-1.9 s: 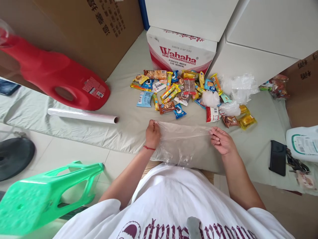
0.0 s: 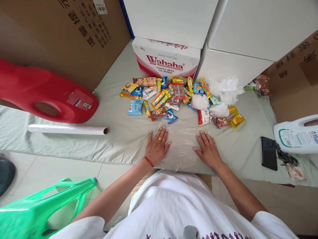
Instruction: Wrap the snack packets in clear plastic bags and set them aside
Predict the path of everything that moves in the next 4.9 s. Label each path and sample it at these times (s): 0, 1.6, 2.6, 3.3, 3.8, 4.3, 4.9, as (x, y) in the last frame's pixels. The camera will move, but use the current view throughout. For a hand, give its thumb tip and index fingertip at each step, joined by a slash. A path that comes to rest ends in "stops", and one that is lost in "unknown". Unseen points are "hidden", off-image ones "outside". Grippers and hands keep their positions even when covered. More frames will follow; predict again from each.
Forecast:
clear plastic sheet: (182, 146) (174, 148) (179, 150) (178, 140) (178, 136) stops
clear snack packet with red ends: (179, 92) (179, 97) (177, 140) stops
left hand: (170, 142)/(170, 131) (166, 144)/(165, 132) (164, 142)/(167, 135) (153, 146)/(165, 135) (147, 125)/(146, 131) (162, 140)/(163, 142) (153, 142)/(158, 137)
right hand: (195, 147)/(195, 135) (173, 99)/(177, 96) (186, 164)/(179, 161) (186, 128)/(188, 131) (190, 132)/(191, 133) (190, 132)/(191, 134) (184, 125)/(186, 118)

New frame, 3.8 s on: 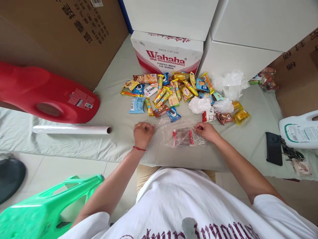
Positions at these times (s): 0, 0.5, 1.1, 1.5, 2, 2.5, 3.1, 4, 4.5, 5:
clear plastic sheet: (181, 134) (180, 135) (179, 134) (183, 135) (174, 138) (183, 140) (186, 141) (268, 106) (262, 92) (256, 81)
clear snack packet with red ends: (183, 137) (183, 137) (183, 137) (186, 138) (177, 139) (181, 140) (185, 141) (268, 106) (261, 93) (256, 81)
left hand: (150, 124)/(149, 130) (165, 138)/(166, 140) (157, 141)/(161, 136) (182, 133)/(183, 134) (150, 119)/(154, 120) (177, 135)/(178, 139) (185, 140)/(178, 137) (156, 145)/(157, 143) stops
right hand: (194, 129)/(195, 130) (193, 130)/(194, 131) (187, 123)/(189, 115) (187, 124)/(185, 125) (179, 148)/(173, 141) (181, 148)/(176, 146) (196, 146)/(195, 147) (262, 111)/(266, 114) unknown

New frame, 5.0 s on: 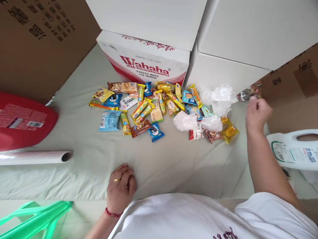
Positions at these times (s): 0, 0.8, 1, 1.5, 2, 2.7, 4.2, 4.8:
clear plastic sheet: hidden (161, 164) (161, 171) (158, 169) (162, 160) (161, 159) (154, 161) (156, 171)
left hand: (130, 176)/(134, 174) (160, 167)/(160, 161) (156, 163)/(156, 163) (148, 158)/(149, 162) (158, 162)/(155, 163) (154, 168)/(154, 165) (135, 150)/(135, 157) (138, 149)/(138, 153)
right hand: (243, 105)/(240, 111) (163, 167)/(167, 163) (173, 165)/(177, 161) (165, 171)/(167, 162) (168, 167)/(171, 165) (159, 175)/(156, 173) (178, 152)/(178, 151) (174, 169)/(171, 169)

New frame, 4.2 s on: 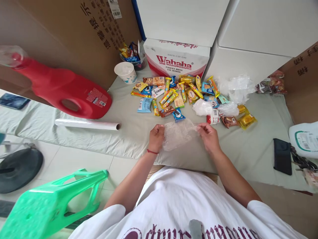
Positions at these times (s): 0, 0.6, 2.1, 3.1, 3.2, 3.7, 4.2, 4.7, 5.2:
clear plastic sheet: (178, 134) (179, 143) (179, 139) (177, 139) (182, 136) (189, 137) (194, 139) (185, 143) (187, 144)
left hand: (164, 124)/(163, 130) (165, 124)/(165, 128) (159, 131)/(156, 135) (165, 145)/(162, 136) (166, 145)/(165, 137) (158, 137)/(160, 133) (181, 139)/(184, 143) (172, 136)/(174, 135) (176, 142)/(175, 131)
right hand: (197, 128)/(197, 128) (193, 142)/(190, 144) (192, 123)/(194, 128) (183, 136)/(180, 129) (173, 151)/(170, 142) (183, 156)/(176, 146) (177, 152)/(173, 149) (181, 161)/(174, 159) (196, 118)/(198, 113)

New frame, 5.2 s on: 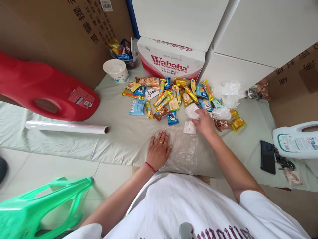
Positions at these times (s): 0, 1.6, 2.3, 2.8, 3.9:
pale green snack packet: (217, 104) (217, 104) (217, 104) (217, 104) (178, 145)
oblong crumpled plastic wad: (222, 114) (222, 114) (189, 105) (225, 106) hidden
red and white snack packet: (206, 121) (206, 121) (181, 116) stops
yellow snack packet: (238, 123) (232, 122) (210, 119) stops
yellow snack packet: (234, 114) (227, 116) (215, 112) (207, 109) (207, 109)
left hand: (170, 147)/(169, 136) (169, 147)/(170, 137) (169, 147)/(169, 137) (169, 147)/(170, 137) (164, 147)/(167, 136)
right hand: (191, 123)/(193, 117) (225, 118)/(228, 114) (190, 110)/(194, 101) (229, 95)/(236, 82) (186, 143)/(184, 144)

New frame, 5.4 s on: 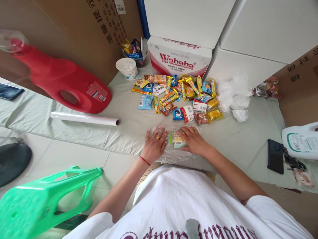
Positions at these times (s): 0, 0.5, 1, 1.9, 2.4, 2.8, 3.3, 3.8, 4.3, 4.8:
clear plastic sheet: (178, 143) (177, 143) (173, 143) (173, 144) (174, 139) (175, 138) (175, 137) (176, 137) (174, 142) (171, 147)
pale green snack packet: (178, 138) (187, 132) (170, 141) (173, 142) (175, 142) (175, 142) (175, 140) (179, 140) (178, 148) (169, 146)
left hand: (165, 142)/(168, 131) (166, 153)/(165, 132) (154, 148)/(157, 130) (137, 155)/(144, 153) (152, 148)/(153, 150) (152, 135)/(149, 140) (138, 133)/(134, 128) (174, 137)/(178, 136) (173, 142)/(174, 146) (154, 132)/(150, 131)
right hand: (181, 148)/(176, 132) (190, 138)/(183, 127) (171, 148)/(168, 133) (176, 157)/(173, 135) (191, 148)/(188, 148) (185, 153)/(183, 142) (187, 134)/(190, 138) (183, 126)/(183, 122) (179, 141)/(176, 141) (173, 155)/(164, 150)

